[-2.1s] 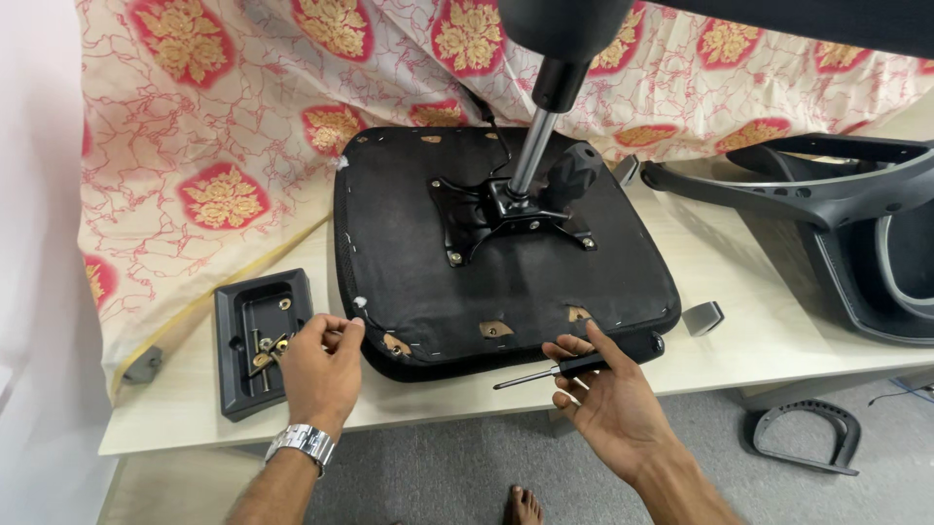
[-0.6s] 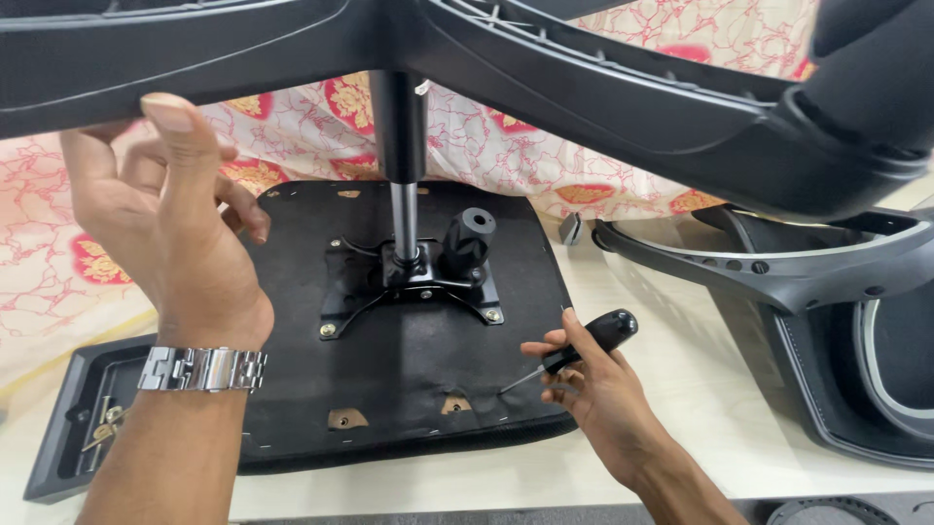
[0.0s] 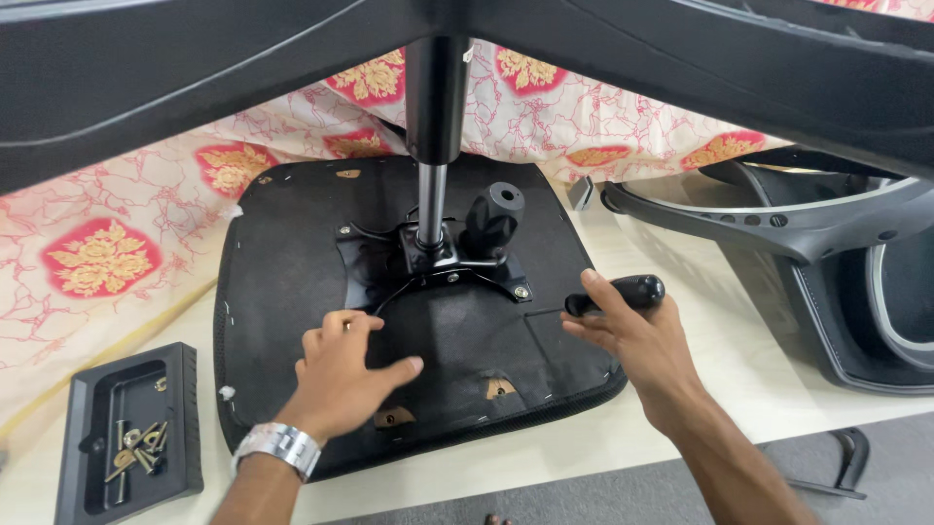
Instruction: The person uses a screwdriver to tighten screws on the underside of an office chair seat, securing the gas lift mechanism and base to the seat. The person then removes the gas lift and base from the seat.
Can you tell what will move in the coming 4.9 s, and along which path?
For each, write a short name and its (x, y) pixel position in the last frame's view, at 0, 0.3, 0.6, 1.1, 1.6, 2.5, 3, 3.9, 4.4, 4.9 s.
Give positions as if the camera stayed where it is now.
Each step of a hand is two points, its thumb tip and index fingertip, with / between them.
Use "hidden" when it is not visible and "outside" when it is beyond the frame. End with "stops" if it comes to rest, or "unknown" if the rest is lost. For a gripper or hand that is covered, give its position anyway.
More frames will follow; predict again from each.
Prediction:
black-handled screwdriver: (598, 300) (591, 260) (590, 251) (486, 258) (383, 263) (343, 256) (346, 250) (322, 244) stops
brass mounting screw: (348, 317) (348, 317) (348, 317) (348, 317) (348, 317) (324, 314) (332, 312) (317, 297) (308, 301) (302, 309)
left hand: (418, 368)/(380, 325) (434, 398)/(400, 318) (386, 376)/(354, 317) (359, 341)/(353, 325) (361, 343)/(354, 325) (360, 319)/(355, 303) (367, 303)/(351, 300) (333, 249)/(342, 228) (356, 264)/(344, 217) (354, 270)/(348, 232)
right hand: (592, 276)/(583, 306) (580, 241)/(576, 266) (573, 234)/(572, 257) (462, 264)/(469, 270) (352, 261)/(373, 266) (288, 244)/(323, 269) (325, 239)/(304, 231) (314, 214)/(301, 181) (295, 223)/(289, 197) (285, 227)/(285, 192)

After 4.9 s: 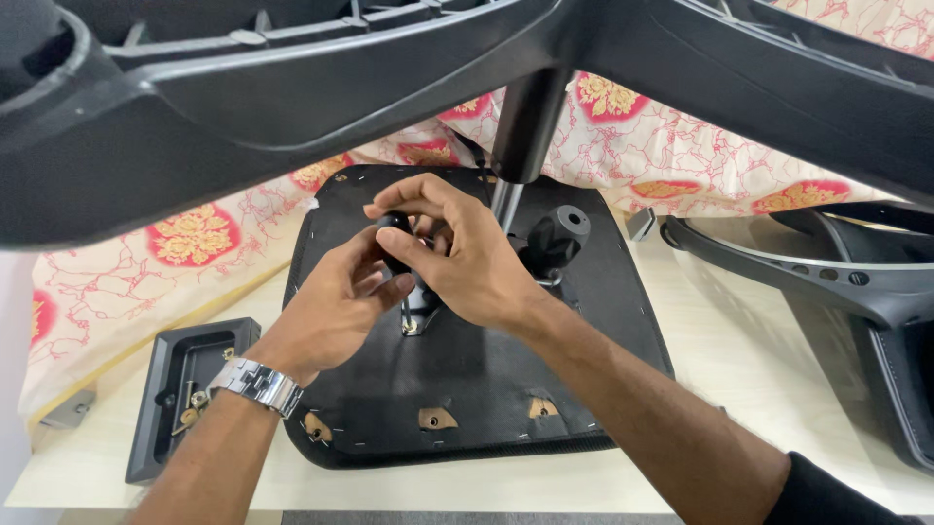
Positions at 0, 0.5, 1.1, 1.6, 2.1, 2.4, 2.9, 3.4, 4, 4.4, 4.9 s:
black-handled screwdriver: (395, 251) (375, 266) (401, 250) (408, 250) (400, 247) (407, 253) (401, 250) (397, 247) (404, 256) (407, 250) (402, 256)
left hand: (420, 279)/(418, 240) (416, 285)/(390, 261) (419, 284)/(402, 267) (430, 293)/(410, 271) (429, 297)/(406, 277) (427, 284)/(420, 266) (425, 287)/(408, 271) (428, 299)/(396, 285) (435, 289)/(408, 263) (440, 296)/(407, 268) (389, 217)/(399, 196)
right hand: (371, 233)/(370, 198) (361, 293)/(383, 237) (398, 256)/(387, 194) (393, 247)/(403, 187) (383, 263)/(389, 221) (412, 241)/(381, 205) (394, 243)/(387, 197) (388, 261)/(386, 210) (392, 248)/(383, 210) (391, 247)/(381, 198) (408, 230)/(403, 186)

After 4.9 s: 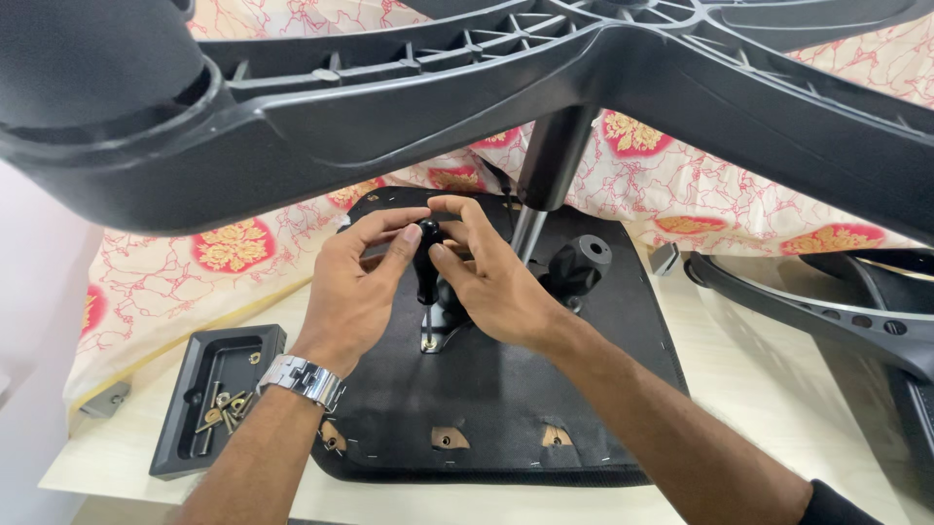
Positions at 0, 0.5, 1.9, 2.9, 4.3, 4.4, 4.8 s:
black-handled screwdriver: (426, 273) (421, 274) (433, 286) (417, 306) (425, 292) (426, 297) (422, 301)
left hand: (417, 236)/(427, 217) (416, 231)/(406, 219) (452, 256)/(428, 266) (428, 250)/(404, 258) (437, 232)/(419, 257) (446, 239)/(403, 265) (457, 230)/(473, 262)
right hand: (434, 249)/(431, 208) (413, 171)/(402, 161) (517, 259)/(520, 280) (548, 405)/(602, 366) (560, 425)/(601, 371) stops

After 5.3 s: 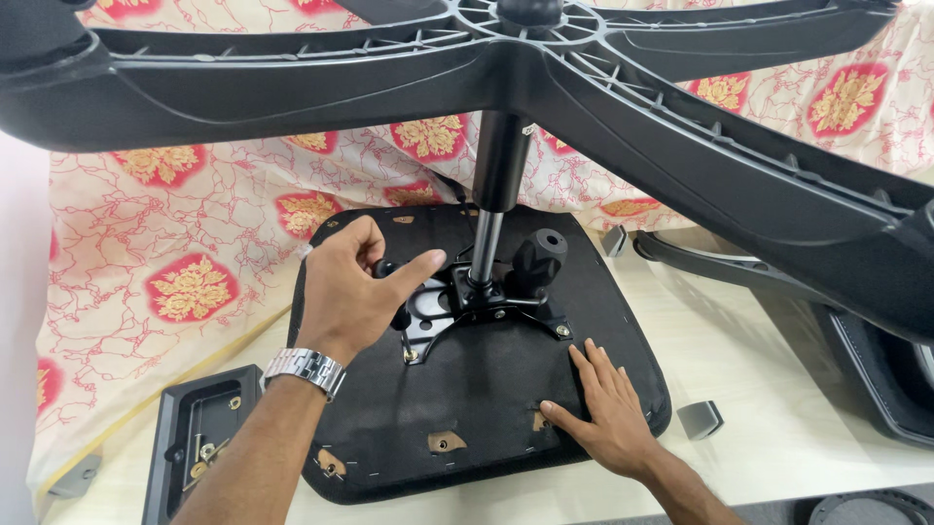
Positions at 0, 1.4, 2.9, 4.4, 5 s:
black-handled screwdriver: (395, 303) (414, 299) (380, 310) (387, 295) (378, 287)
left hand: (432, 258)/(372, 276) (442, 257)/(427, 280) (404, 244)/(395, 299) (422, 263)/(399, 262) (355, 221)/(387, 243)
right hand: (545, 407)/(576, 353) (548, 407)/(576, 353) (545, 406)/(577, 351) (544, 392)/(574, 347) (552, 387)/(570, 348)

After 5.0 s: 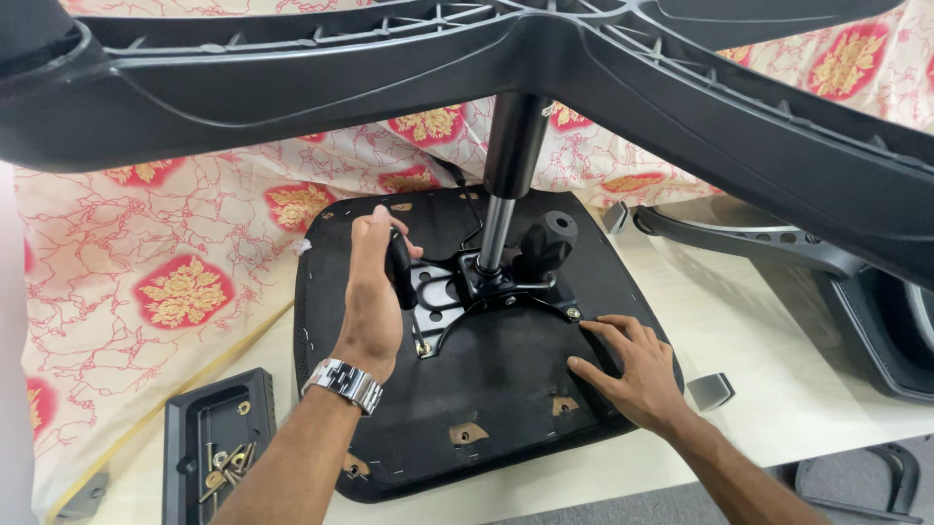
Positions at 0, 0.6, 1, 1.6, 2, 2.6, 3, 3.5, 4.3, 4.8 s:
black-handled screwdriver: (401, 277) (405, 290) (439, 273) (435, 278) (403, 275) (410, 278) (430, 281) (408, 295) (418, 290) (527, 396)
left hand: (375, 208)/(408, 230) (428, 223)/(437, 254) (469, 236)/(429, 254) (440, 225)/(456, 258) (424, 229)/(419, 256) (387, 221)/(425, 243) (438, 218)/(428, 248) (422, 221)/(430, 267) (451, 259)/(395, 299) (518, 315)/(475, 342)
right hand: (572, 370)/(587, 329) (577, 327)/(588, 324) (571, 336)/(588, 327) (573, 335)/(598, 330) (574, 334)/(600, 332) (574, 332)/(599, 334) (575, 331)/(599, 333) (573, 331)/(598, 335) (560, 330)/(575, 328) (496, 309)/(471, 329)

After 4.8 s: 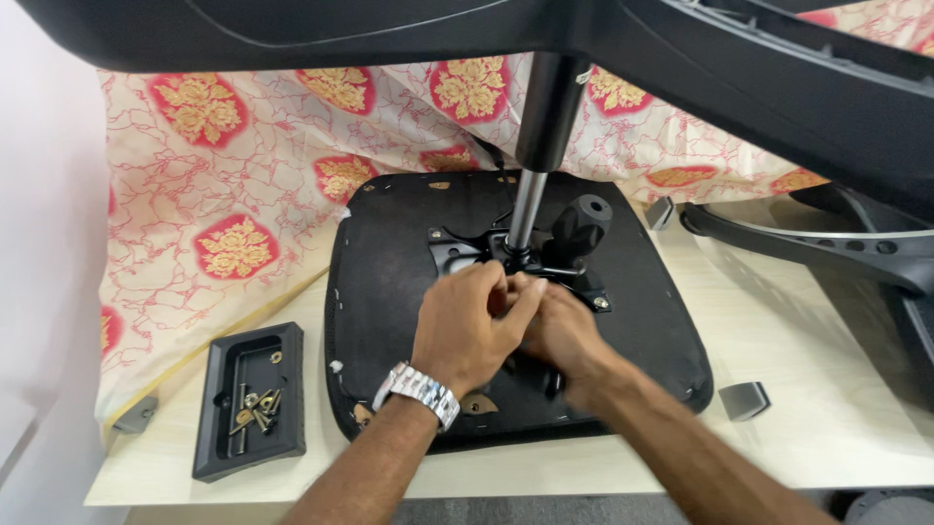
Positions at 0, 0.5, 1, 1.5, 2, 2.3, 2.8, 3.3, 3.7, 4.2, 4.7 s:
black-handled screwdriver: (546, 372) (532, 376) (611, 332) stops
left hand: (542, 286)/(498, 311) (452, 328)/(447, 321) (460, 309)/(446, 314) (462, 298)/(446, 318) (457, 303)/(445, 314) (459, 305)/(442, 314) (453, 303)/(439, 327) (456, 307)/(441, 315) (459, 308)/(438, 324) stops
right hand: (522, 284)/(496, 302) (488, 295)/(474, 315) (556, 303)/(569, 314) (558, 306)/(572, 314) stops

